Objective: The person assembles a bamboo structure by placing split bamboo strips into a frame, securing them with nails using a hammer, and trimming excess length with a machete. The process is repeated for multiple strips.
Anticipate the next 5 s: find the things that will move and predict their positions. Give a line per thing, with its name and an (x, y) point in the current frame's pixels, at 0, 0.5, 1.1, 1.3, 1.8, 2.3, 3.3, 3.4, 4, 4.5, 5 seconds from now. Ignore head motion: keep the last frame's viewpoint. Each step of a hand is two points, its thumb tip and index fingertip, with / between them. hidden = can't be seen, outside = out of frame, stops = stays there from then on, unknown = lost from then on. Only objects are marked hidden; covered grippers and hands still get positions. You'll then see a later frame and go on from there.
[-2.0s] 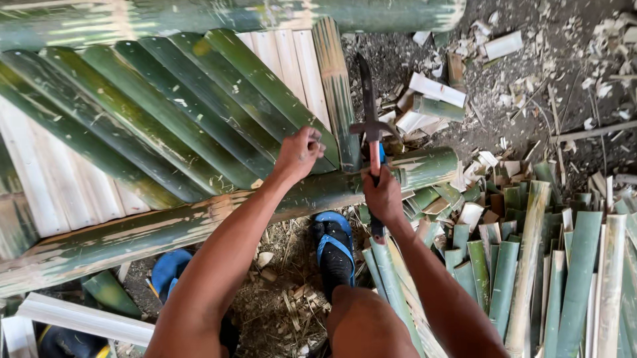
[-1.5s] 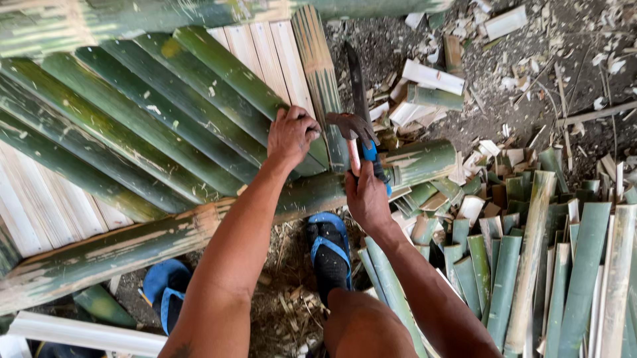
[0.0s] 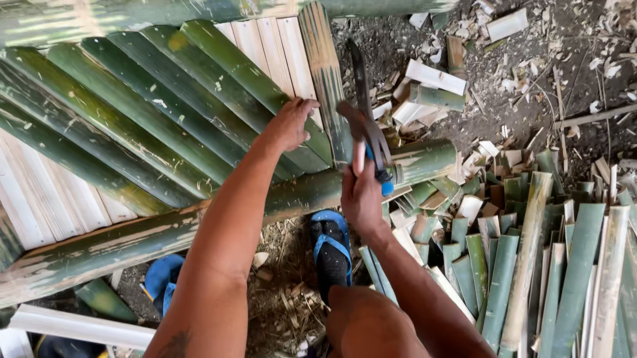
claw hammer with orange and black handle: (359, 157) (353, 143) (263, 83) (257, 83) (265, 83) (220, 52) (211, 45) (203, 35) (208, 32) (291, 95) (224, 184)
left hand: (308, 138)/(316, 105) (309, 132)/(319, 98) (201, 66)/(195, 58) (175, 23)/(171, 18) (172, 28)/(167, 25) (174, 30)/(167, 25) (233, 98)/(229, 62) (232, 94)/(227, 63) (235, 87)/(227, 59) (244, 83)/(254, 77) (34, 200)/(43, 176)
right hand: (348, 165)/(358, 165) (344, 154)/(352, 155) (265, 100)/(259, 61) (257, 101)/(243, 56) (261, 94)/(253, 52) (223, 69)/(185, 23) (214, 68)/(186, 21) (204, 60)/(171, 13) (208, 54)/(176, 9) (274, 103)/(280, 112) (212, 194)/(213, 182)

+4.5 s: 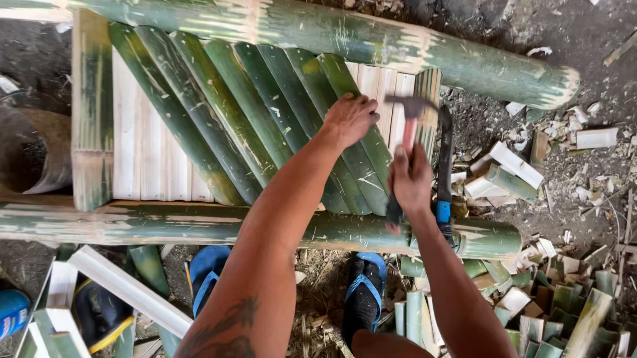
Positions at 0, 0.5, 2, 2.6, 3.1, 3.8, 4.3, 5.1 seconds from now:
claw hammer with orange and black handle: (406, 147) (320, 200) (352, 220) stops
machete with blue handle: (444, 181) (444, 181) (444, 181) (444, 181) (457, 181) (516, 221) (472, 225) (463, 218)
split bamboo strip, green with pale inside: (131, 290) (131, 290) (179, 353) outside (373, 194) (430, 251) stops
left hand: (364, 123)/(372, 120) (190, 170)/(200, 153) outside outside (412, 213)/(396, 175) (416, 278)/(411, 264) (413, 274)/(411, 261) (415, 274)/(414, 259)
right hand: (399, 152)/(398, 160) (316, 211)/(318, 200) outside/(231, 347) (414, 304)/(402, 273) (463, 248)/(484, 232) (510, 299)/(517, 293) (480, 296)/(492, 290) (465, 284)/(476, 285)

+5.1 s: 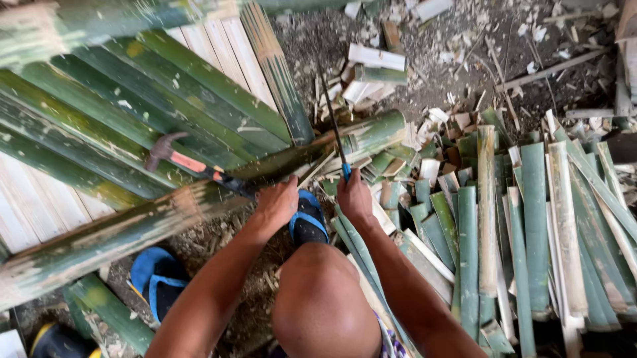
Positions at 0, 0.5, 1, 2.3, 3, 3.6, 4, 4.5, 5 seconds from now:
machete with blue handle: (334, 127) (308, 72) (307, 59) (305, 68) (287, 98) (296, 118) (317, 169) (351, 121) (412, 108)
split bamboo strip, green with pale inside: (315, 171) (237, 88) (250, 79) (258, 81) (263, 79) (265, 82) (262, 75) (328, 139) (335, 153)
left hand: (294, 190)/(293, 179) (227, 80)/(221, 76) (247, 92)/(259, 75) (254, 90)/(266, 70) (257, 88)/(263, 66) (257, 88)/(263, 68) (253, 75)/(262, 63) (304, 175)/(295, 149) (315, 189)/(312, 181)
right hand: (342, 177)/(352, 174) (312, 133)/(321, 131) (311, 112)/(321, 109) (313, 125)/(322, 109) (297, 137)/(303, 127) (307, 156)/(317, 154) (336, 220)/(346, 211) (350, 182)/(360, 170) (362, 177)/(363, 175)

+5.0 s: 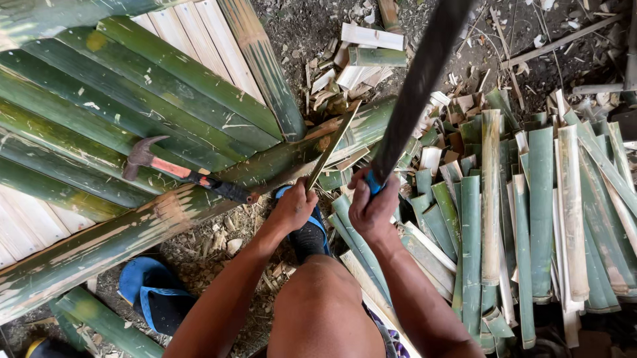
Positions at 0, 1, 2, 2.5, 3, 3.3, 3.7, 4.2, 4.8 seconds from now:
machete with blue handle: (413, 99) (339, 141) (318, 130) (329, 109) (330, 92) (310, 121) (334, 96) (332, 113) (310, 125)
split bamboo strip, green with pale inside: (330, 149) (316, 166) (277, 154) (273, 157) stops
left hand: (311, 189)/(307, 180) (313, 195)/(298, 183) (291, 152)/(295, 141) (297, 152)/(299, 148) (300, 156)/(301, 152) (301, 156)/(301, 153) (302, 155)/(301, 156) (296, 154)/(295, 155) (292, 144)/(288, 156)
right hand: (361, 179)/(363, 176) (339, 166)/(351, 155) (336, 164)/(345, 154) (340, 164)/(348, 157) (347, 166)/(354, 159) (336, 166)/(344, 158) (345, 163)/(353, 157) (339, 165)/(349, 157) (333, 167)/(343, 164)

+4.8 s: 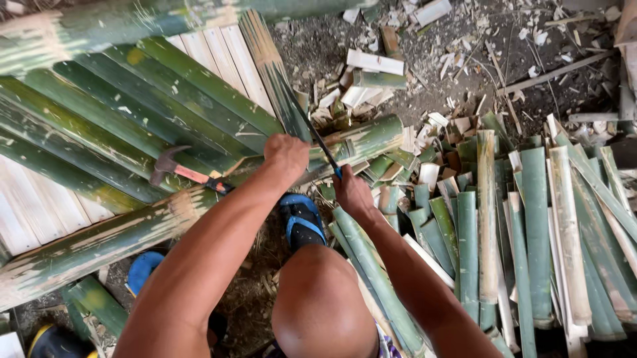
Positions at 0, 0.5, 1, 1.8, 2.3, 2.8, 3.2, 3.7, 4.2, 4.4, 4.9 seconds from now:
claw hammer with orange and black handle: (199, 178) (199, 178) (199, 178) (199, 178) (199, 178) (66, 185) (43, 223) (23, 244) (13, 247) (7, 248) outside
machete with blue handle: (314, 131) (321, 143) (337, 113) (319, 110) stops
split bamboo strip, green with pale inside: (274, 157) (277, 149) (197, 77) (215, 53) (206, 50) (208, 61) stops
left hand: (294, 147)/(290, 158) (284, 148)/(288, 143) (219, 93)/(232, 74) (228, 73)/(230, 48) (167, 105)/(179, 76) outside outside outside outside outside outside
right hand: (332, 172)/(343, 170) (330, 175)/(341, 168) (342, 148)/(353, 125) (253, 88)/(256, 64) (237, 88)/(244, 62) (91, 189)/(100, 172) (28, 217)/(49, 210) (19, 240)/(39, 229) (12, 246)/(32, 231) (5, 247)/(26, 231) outside

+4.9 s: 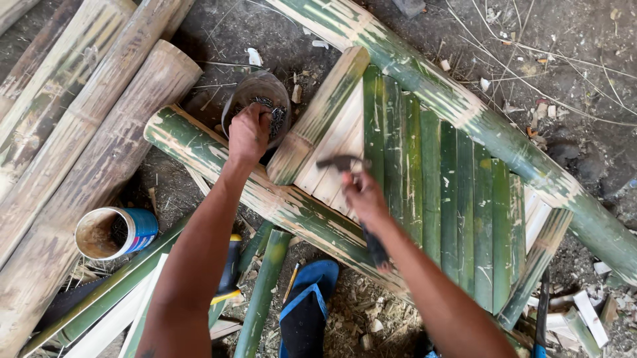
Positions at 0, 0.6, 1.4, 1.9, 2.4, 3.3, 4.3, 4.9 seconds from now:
claw hammer with orange and black handle: (358, 199) (513, 245) (418, 219) (501, 281) (508, 317) (507, 299) (518, 291) (507, 277)
left hand: (267, 112)/(268, 111) (500, 246)/(495, 247) (302, 123)/(306, 123) (476, 215)/(481, 211) (527, 262)/(529, 259) (510, 251)/(527, 250) (516, 250)/(536, 240) (534, 274)/(536, 268)
right hand: (342, 178)/(343, 178) (528, 258)/(523, 262) (419, 227)/(424, 236) (511, 278)/(509, 287) (534, 320)/(534, 328) (535, 304)/(535, 311) (529, 297)/(525, 300) (529, 273)/(524, 278)

